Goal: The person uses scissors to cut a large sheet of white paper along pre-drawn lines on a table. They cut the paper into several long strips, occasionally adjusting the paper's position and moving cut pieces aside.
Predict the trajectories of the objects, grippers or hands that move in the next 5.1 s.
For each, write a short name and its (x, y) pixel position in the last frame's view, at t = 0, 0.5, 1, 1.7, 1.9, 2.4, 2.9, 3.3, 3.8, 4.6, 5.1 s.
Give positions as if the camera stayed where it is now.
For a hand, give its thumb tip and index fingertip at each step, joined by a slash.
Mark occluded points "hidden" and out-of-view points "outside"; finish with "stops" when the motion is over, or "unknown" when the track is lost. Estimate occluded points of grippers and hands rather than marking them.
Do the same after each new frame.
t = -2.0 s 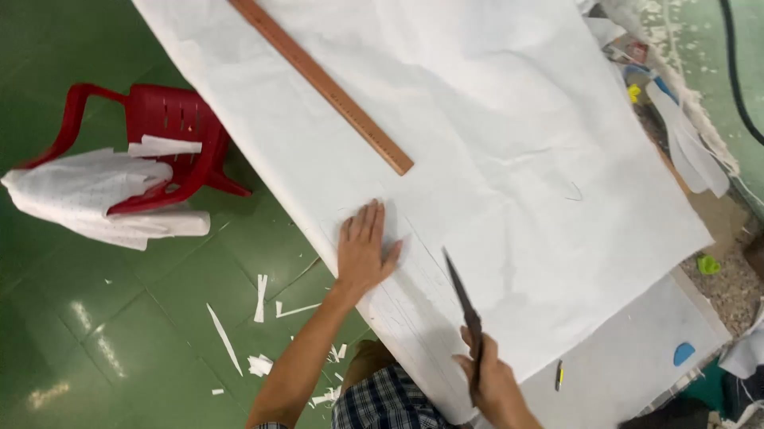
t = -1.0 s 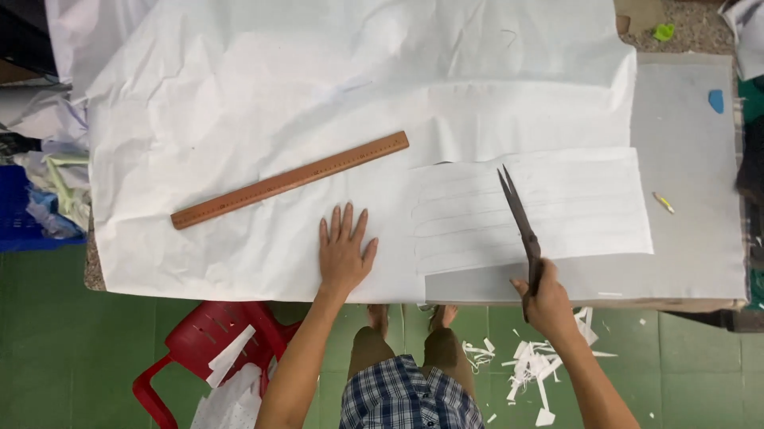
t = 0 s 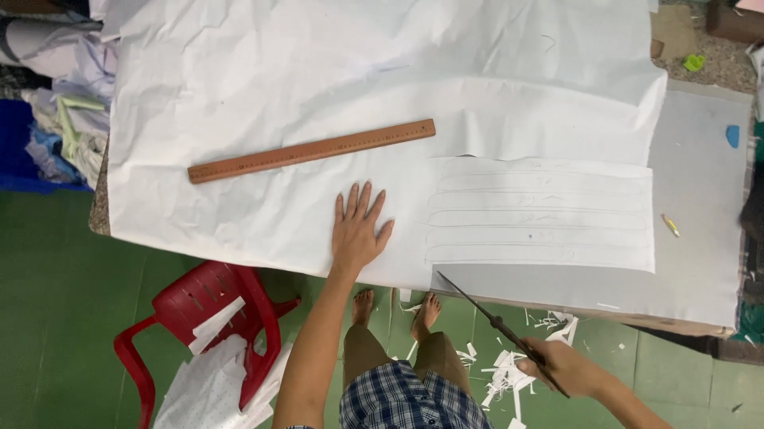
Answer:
large black scissors: (499, 324) (460, 326) (422, 295) (420, 273) (415, 254) (419, 228) (425, 265) (419, 237) (420, 222) (645, 276) (719, 171)
left hand: (392, 221)/(383, 191) (390, 220)/(380, 189) (390, 219)/(381, 190) (389, 219)/(381, 190) (388, 219)/(382, 191) (388, 219)/(382, 190) (388, 219)/(382, 190) (388, 219)/(382, 190) (390, 220)/(383, 190) (443, 181)/(434, 159) (403, 139)/(395, 120)
right hand: (517, 362)/(529, 369) (464, 361)/(445, 358) (409, 331)/(409, 329) (414, 302)/(403, 309) (408, 277)/(396, 291) (412, 249)/(401, 268) (427, 285)/(418, 314) (420, 253)/(405, 278) (409, 240)/(406, 262) (613, 300)/(627, 303) (695, 207)/(716, 196)

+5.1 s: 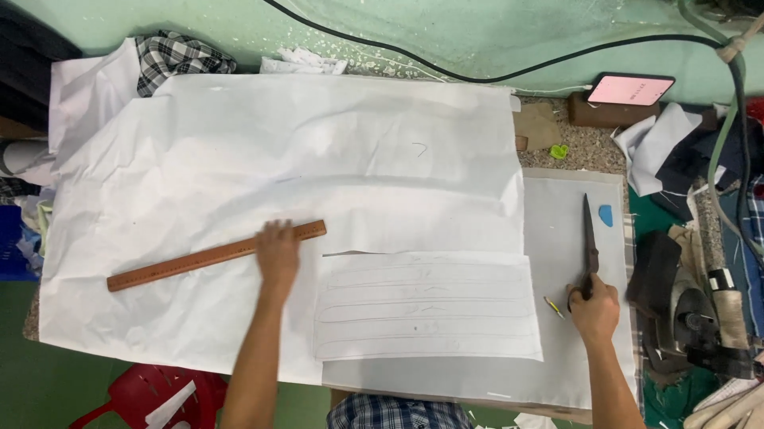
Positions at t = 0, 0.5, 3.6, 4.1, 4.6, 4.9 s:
large black scissors: (591, 253) (590, 258) hidden (534, 261) stops
long wooden ruler: (217, 255) (266, 265) (558, 274) stops
large white sheet: (281, 203) (281, 203) (371, 283) (350, 242) (389, 306) (312, 293)
left hand: (296, 239)/(289, 223) (299, 249)/(297, 241) (138, 208)/(132, 193) (130, 213)/(140, 215) (308, 336)/(300, 304) (290, 323)/(278, 320)
right hand: (574, 288)/(594, 277) (551, 300)/(572, 283) (682, 217)/(694, 213) (662, 235)/(661, 231) (597, 324)/(579, 306) (245, 343)/(249, 353)

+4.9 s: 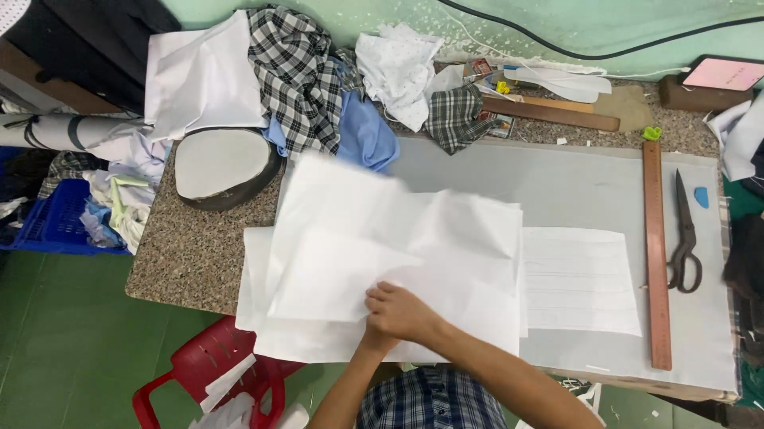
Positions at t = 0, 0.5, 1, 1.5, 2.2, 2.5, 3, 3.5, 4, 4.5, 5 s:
large black scissors: (685, 235) (685, 235) (685, 235) (685, 235) (685, 235) (713, 235) outside (638, 245) (647, 260) (676, 354) (653, 360)
large white sheet: (394, 268) (387, 278) (314, 292) (231, 222) (323, 94) (323, 94) (323, 94) (323, 94) hidden hidden hidden
white panel with drawn lines: (573, 280) (573, 280) (573, 280) (573, 280) (512, 276) (510, 282) (461, 264) (437, 259) (439, 253) (462, 275) (451, 270)
left hand: (388, 291)/(376, 288) (385, 309)/(376, 279) (346, 311)/(345, 300) (277, 293)/(252, 273) (466, 312)/(457, 278) (527, 313)/(508, 280) (467, 273)/(438, 246) (514, 269)/(486, 247) (544, 309)/(512, 289) (552, 315)/(523, 301) (541, 296)/(510, 276)
right hand: (376, 299)/(380, 308) (495, 307)/(536, 303) (327, 291)/(346, 260) (272, 227)/(273, 227) (614, 292)/(617, 282) (677, 272)/(701, 252) (731, 263)/(747, 249) (603, 281)/(591, 278) (612, 291)/(600, 278) (712, 389)/(709, 393) (688, 404)/(677, 406)

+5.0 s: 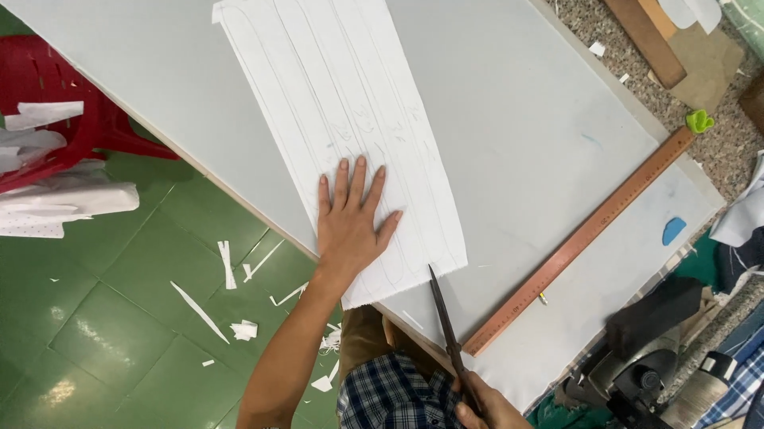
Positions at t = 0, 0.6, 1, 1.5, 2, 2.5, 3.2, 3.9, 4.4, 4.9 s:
large black scissors: (452, 348) (453, 342) (439, 308) (442, 311) (448, 312) (431, 273) (432, 272) (417, 229) (419, 228) (415, 209)
white panel with drawn lines: (346, 137) (353, 125) (343, 116) (348, 113) (344, 115) (319, 136) (317, 119) (302, 89) (295, 77) (269, 40)
left hand: (400, 212)/(382, 167) (399, 211)/(380, 169) (395, 214)/(380, 172) (402, 217)/(380, 171) (399, 217)/(379, 171) (386, 214)/(375, 174) (388, 213)/(376, 172) (370, 185)/(358, 144) (371, 184)/(358, 143) (350, 124)/(339, 80)
right hand: (456, 401)/(448, 393) (455, 393)/(446, 384) (437, 358)/(432, 350) (443, 358)/(444, 363) (450, 358)/(443, 367) (433, 325)/(432, 316) (433, 319)/(436, 322) (420, 276)/(421, 277) (422, 273)/(427, 281) (424, 253)/(419, 261)

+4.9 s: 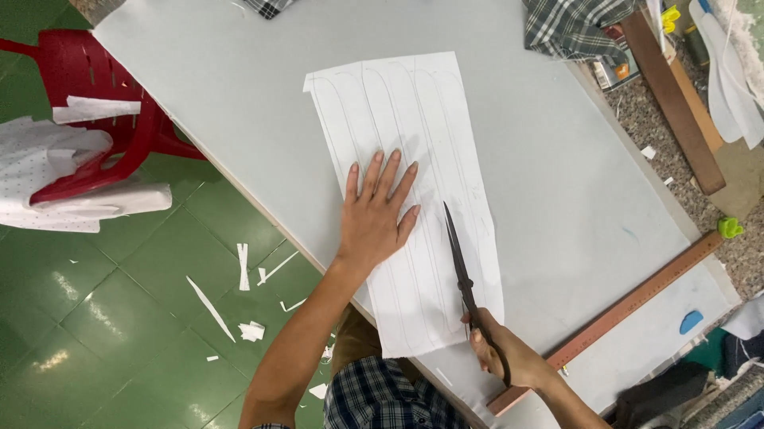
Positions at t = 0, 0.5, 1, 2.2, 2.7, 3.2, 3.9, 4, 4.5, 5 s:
large black scissors: (464, 285) (454, 258) (456, 259) (444, 213) (445, 198) (434, 166) (436, 160) (431, 143) (470, 145) (560, 329)
white panel with drawn lines: (412, 203) (411, 201) (410, 198) (408, 194) (408, 195) (406, 189) (406, 189) (406, 189) (390, 213) (326, 143)
left hand: (419, 205)/(415, 164) (414, 202)/(412, 162) (415, 201)/(413, 161) (401, 154)/(401, 113) (396, 120)/(396, 76) (395, 120)/(395, 75) (395, 120)/(392, 73) (395, 119)/(388, 69) (399, 125)/(386, 73) (406, 199)/(411, 182)
right hand: (470, 330)/(460, 329) (453, 303)/(452, 304) (456, 300)/(457, 307) (445, 250)/(445, 263) (448, 236)/(442, 249) (432, 201)/(434, 218) (437, 195)/(437, 211) (431, 178)/(431, 197) (441, 194)/(451, 197) (517, 356)/(525, 355)

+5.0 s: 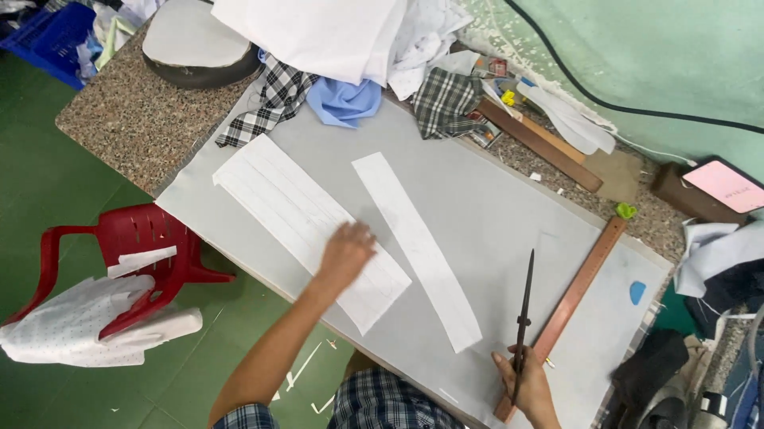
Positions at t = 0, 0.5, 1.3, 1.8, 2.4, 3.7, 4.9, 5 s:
large black scissors: (523, 322) (496, 342) (505, 362) (466, 301) (496, 319) (474, 340) (461, 414) (453, 403)
white panel with drawn lines: (310, 230) (315, 231) (305, 227) (305, 227) (281, 216) (289, 220) stops
long white strip: (420, 248) (420, 248) (426, 285) (406, 254) (417, 244) (391, 221) (399, 247) (397, 248)
left hand: (373, 252)/(372, 239) (393, 307)/(369, 274) (488, 308)/(462, 290) (392, 151)/(397, 150) (298, 209)/(279, 174) (432, 345)/(423, 309) (422, 353)/(426, 350) (424, 351)/(427, 351)
right hand: (496, 353)/(507, 354) (486, 376)/(498, 361) (449, 364)/(474, 367) (422, 332)/(440, 328) (469, 334)/(491, 350) (469, 374)/(473, 384) outside outside/(446, 424)

